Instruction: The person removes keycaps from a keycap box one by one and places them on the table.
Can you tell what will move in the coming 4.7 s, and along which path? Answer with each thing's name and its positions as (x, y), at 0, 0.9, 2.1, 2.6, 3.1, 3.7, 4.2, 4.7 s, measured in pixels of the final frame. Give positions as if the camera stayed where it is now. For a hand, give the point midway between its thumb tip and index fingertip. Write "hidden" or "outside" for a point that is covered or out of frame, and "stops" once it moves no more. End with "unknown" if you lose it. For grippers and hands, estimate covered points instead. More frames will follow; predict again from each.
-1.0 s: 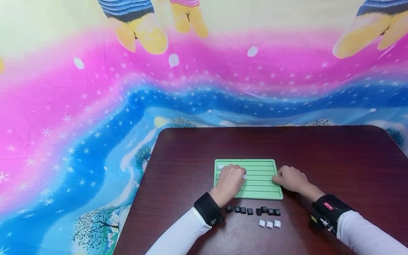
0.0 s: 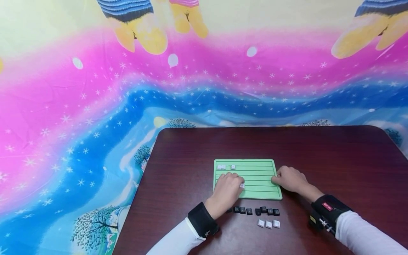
white keycap: (242, 186) (247, 199) (252, 218) (252, 222) (252, 223) (252, 223) (252, 221) (250, 221)
left hand: (245, 187) (251, 200) (255, 218) (255, 220) (255, 220) (254, 220) (255, 218) (251, 204)

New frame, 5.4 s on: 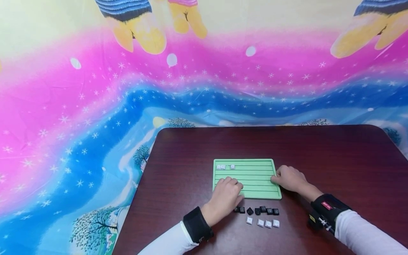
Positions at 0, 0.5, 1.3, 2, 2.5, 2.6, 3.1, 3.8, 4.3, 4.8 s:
left hand: (245, 194) (241, 186) (237, 176) (233, 170) (233, 168) stops

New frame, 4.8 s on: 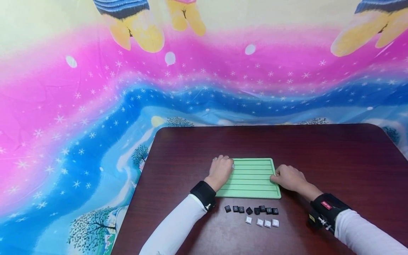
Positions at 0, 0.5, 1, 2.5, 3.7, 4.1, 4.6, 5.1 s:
white keycap: (233, 166) (232, 166) (231, 167) (233, 173) (243, 200) (245, 209) hidden hidden
left hand: (235, 166) (234, 166) (233, 166) (236, 174) (246, 201) (247, 211) (247, 219) (244, 221)

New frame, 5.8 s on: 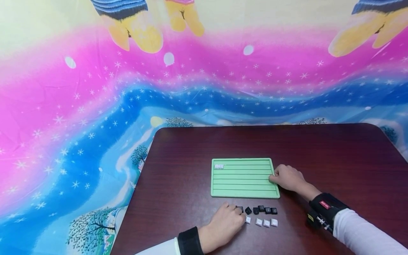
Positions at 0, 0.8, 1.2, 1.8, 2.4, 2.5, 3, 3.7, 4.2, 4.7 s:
left hand: (243, 223) (240, 205) (237, 194) (232, 180) (227, 170) (227, 169) (224, 166) (224, 165) stops

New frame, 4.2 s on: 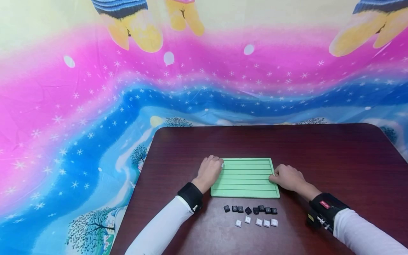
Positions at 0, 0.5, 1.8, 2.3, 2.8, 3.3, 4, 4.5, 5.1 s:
white keycap: (222, 166) (224, 166) (227, 178) (227, 184) (228, 189) (227, 195) (227, 203) (228, 210) (230, 218)
left hand: (224, 165) (227, 165) (230, 179) (231, 184) (231, 189) (231, 196) (231, 205) (232, 212) (233, 220)

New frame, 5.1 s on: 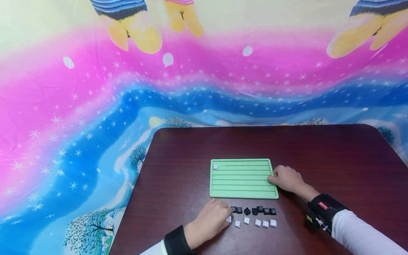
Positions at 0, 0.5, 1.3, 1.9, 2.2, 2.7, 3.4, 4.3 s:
left hand: (232, 221) (233, 225) (235, 226) (233, 201) (229, 187) (222, 175) (219, 167) (220, 166)

